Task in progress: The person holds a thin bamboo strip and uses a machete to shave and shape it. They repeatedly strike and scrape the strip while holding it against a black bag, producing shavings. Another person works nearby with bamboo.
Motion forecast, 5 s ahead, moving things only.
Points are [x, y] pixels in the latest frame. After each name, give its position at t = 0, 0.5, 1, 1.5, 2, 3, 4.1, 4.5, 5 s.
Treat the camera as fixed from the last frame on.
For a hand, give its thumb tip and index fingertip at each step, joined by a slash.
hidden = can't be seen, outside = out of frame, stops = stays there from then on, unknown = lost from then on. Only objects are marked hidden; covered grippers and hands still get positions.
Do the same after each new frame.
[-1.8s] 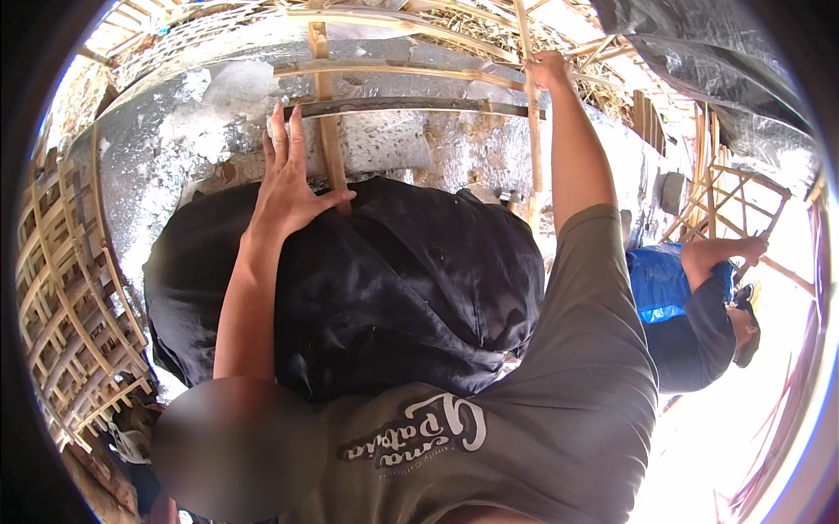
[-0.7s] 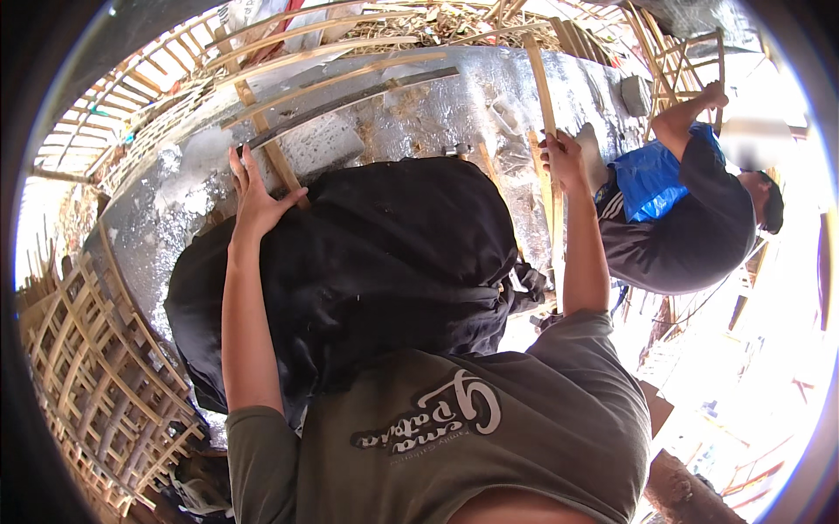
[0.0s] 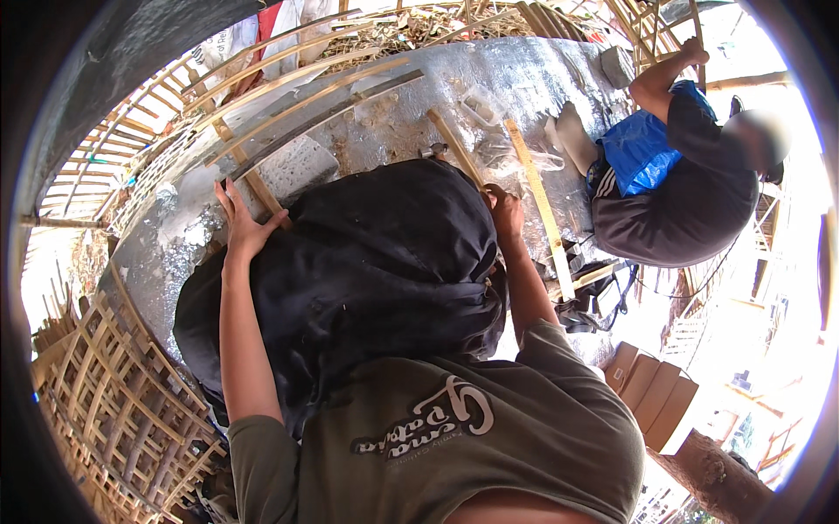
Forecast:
wide pale bamboo strip: [543, 206] [543, 206] [543, 206] [543, 206] [544, 204] [414, 137] [372, 146] [370, 143] [361, 149]
thick tan bamboo slat: [482, 186] [508, 270] stops
thin bamboo stick: hidden hidden [514, 194] [505, 196] [399, 206] stops
right hand: [485, 192]/[489, 187] [521, 209]/[532, 198] [512, 212]/[514, 211] [510, 211]/[512, 212] [535, 206]/[550, 199] [442, 138]/[421, 125] [384, 151]/[375, 138] [381, 146]/[375, 135] [378, 154]/[367, 141]

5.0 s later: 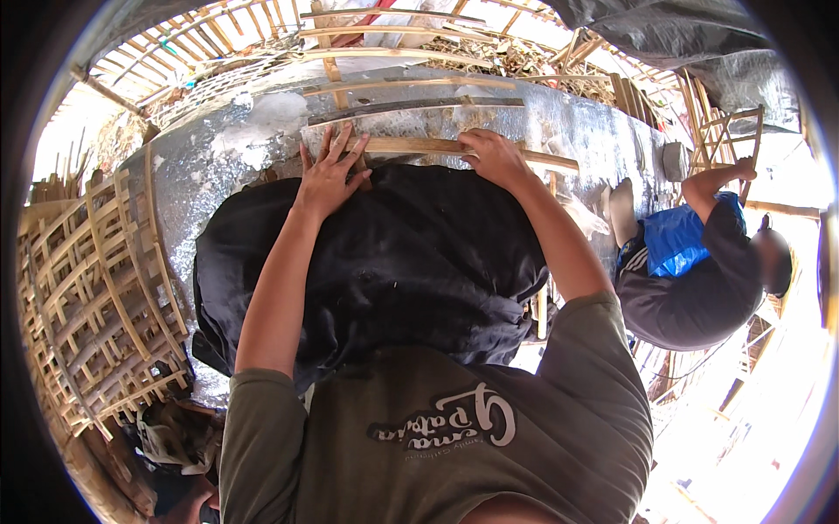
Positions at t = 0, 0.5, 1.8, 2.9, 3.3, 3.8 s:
right hand: [465, 158]/[460, 142] [463, 155]/[464, 149] [336, 140]/[341, 135] [389, 157]/[384, 146] stops

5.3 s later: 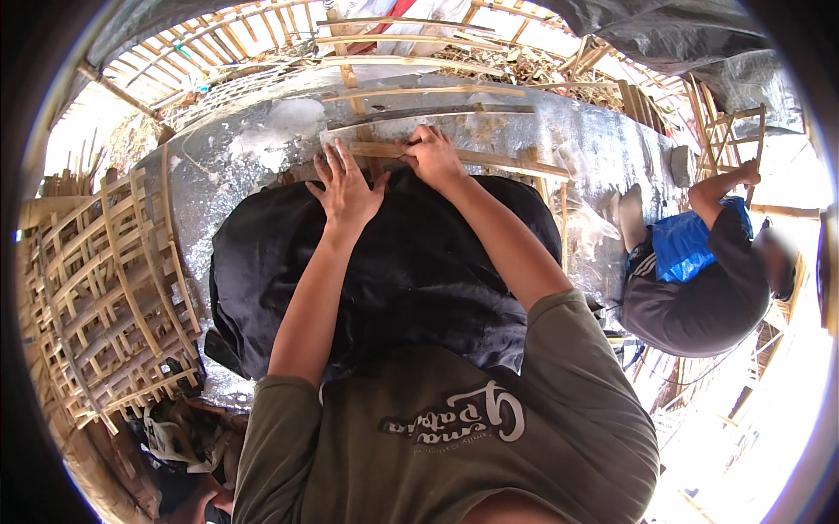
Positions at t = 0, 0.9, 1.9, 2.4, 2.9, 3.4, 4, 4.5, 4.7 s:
wide pale bamboo strip: [456, 155] [455, 156] [445, 142] stops
right hand: [403, 159]/[396, 148] [403, 161]/[395, 146] [402, 143]/[392, 133] [397, 144]/[397, 133] [398, 156]/[394, 139] [395, 158]/[391, 142] [395, 157]/[392, 140] [511, 98]/[537, 93] [553, 137]/[554, 157]

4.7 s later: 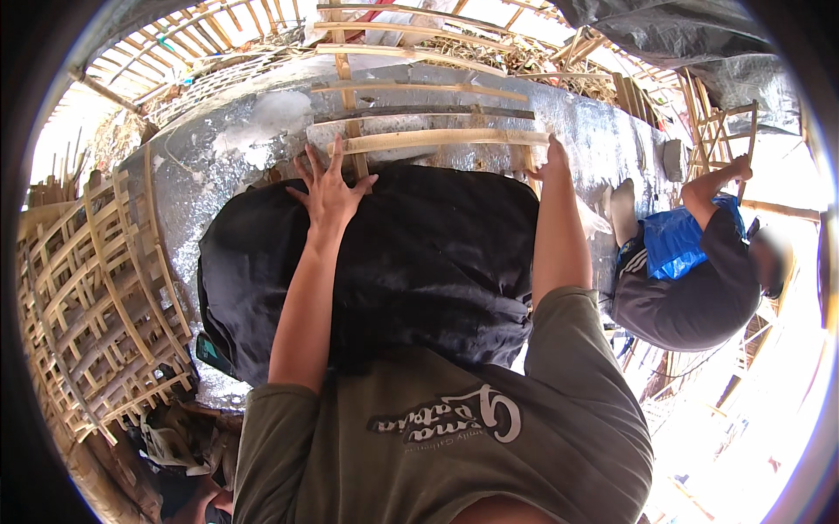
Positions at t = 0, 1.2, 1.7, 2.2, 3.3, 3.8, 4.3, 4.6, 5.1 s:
wide pale bamboo strip: [443, 136] [578, 56] [439, 143] [432, 144] [430, 145] [430, 144] [435, 143] stops
left hand: [374, 181]/[340, 136] [375, 178]/[306, 138] [376, 179]/[297, 144] [376, 179]/[303, 139] [378, 179]/[325, 133] [375, 180]/[334, 136] [374, 178]/[356, 138] [372, 179]/[363, 143] [372, 167]/[355, 137]
right hand: [547, 131]/[548, 150] [574, 37]/[565, 34] [384, 141]/[381, 135] [378, 146]/[372, 135] [374, 161]/[374, 146] [372, 159]/[373, 146] [375, 162]/[373, 149] [385, 162]/[376, 150] [336, 188]/[319, 147]

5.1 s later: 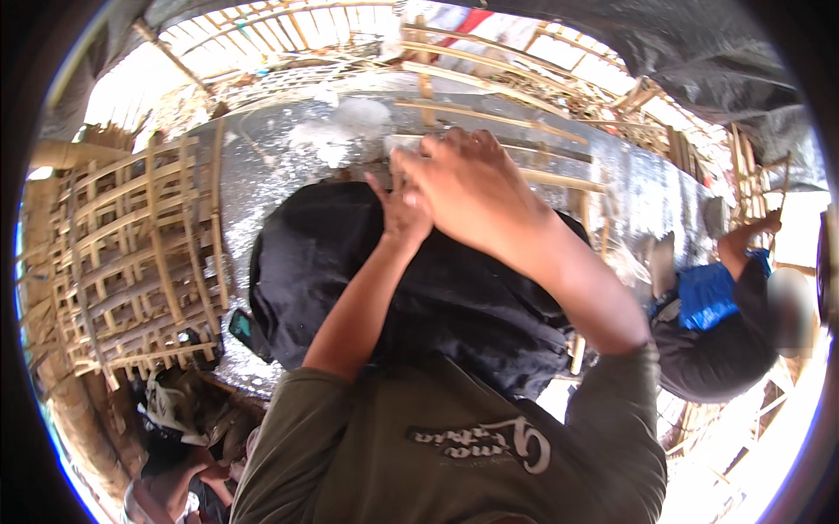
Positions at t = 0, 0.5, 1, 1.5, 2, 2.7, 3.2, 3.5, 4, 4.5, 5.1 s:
wide pale bamboo strip: [505, 170] [498, 171] [505, 172] [510, 173] [503, 171] [500, 169] [498, 167] [500, 171] [499, 172] [499, 170] [563, 140]
right hand: [416, 192]/[405, 153] [319, 380]/[293, 362] [275, 368]/[264, 357] [450, 169]/[457, 153] [446, 193]/[453, 163] [451, 192]/[453, 162] [448, 192]/[451, 161] [454, 196]/[456, 165] [460, 200]/[458, 165] [474, 174]/[467, 157] [554, 150]/[561, 128]

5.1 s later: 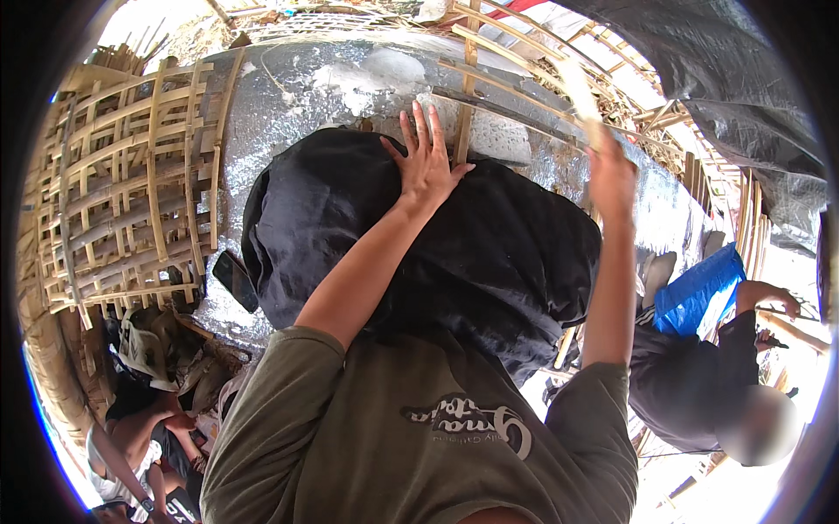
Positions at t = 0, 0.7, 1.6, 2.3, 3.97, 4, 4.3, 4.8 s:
wide pale bamboo strip: [600, 141] [639, 218] hidden hidden hidden hidden hidden hidden
narrow brown bamboo strip: [218, 144] [218, 144] [232, 156] [308, 129] [504, 165] [505, 164] [509, 157] [520, 158]
left hand: [471, 167]/[428, 110] [476, 165]/[431, 115] [491, 170]/[451, 123] [487, 168]/[441, 120] [465, 168]/[413, 116] [464, 167]/[412, 116] [462, 164]/[421, 110] [463, 161]/[449, 113]
right hand: [589, 149]/[601, 130] [634, 209]/[652, 207] [224, 191]/[231, 175] [317, 146]/[295, 118] [577, 206]/[576, 192] [576, 205]/[576, 191] [578, 197]/[577, 188] [580, 191]/[574, 194]

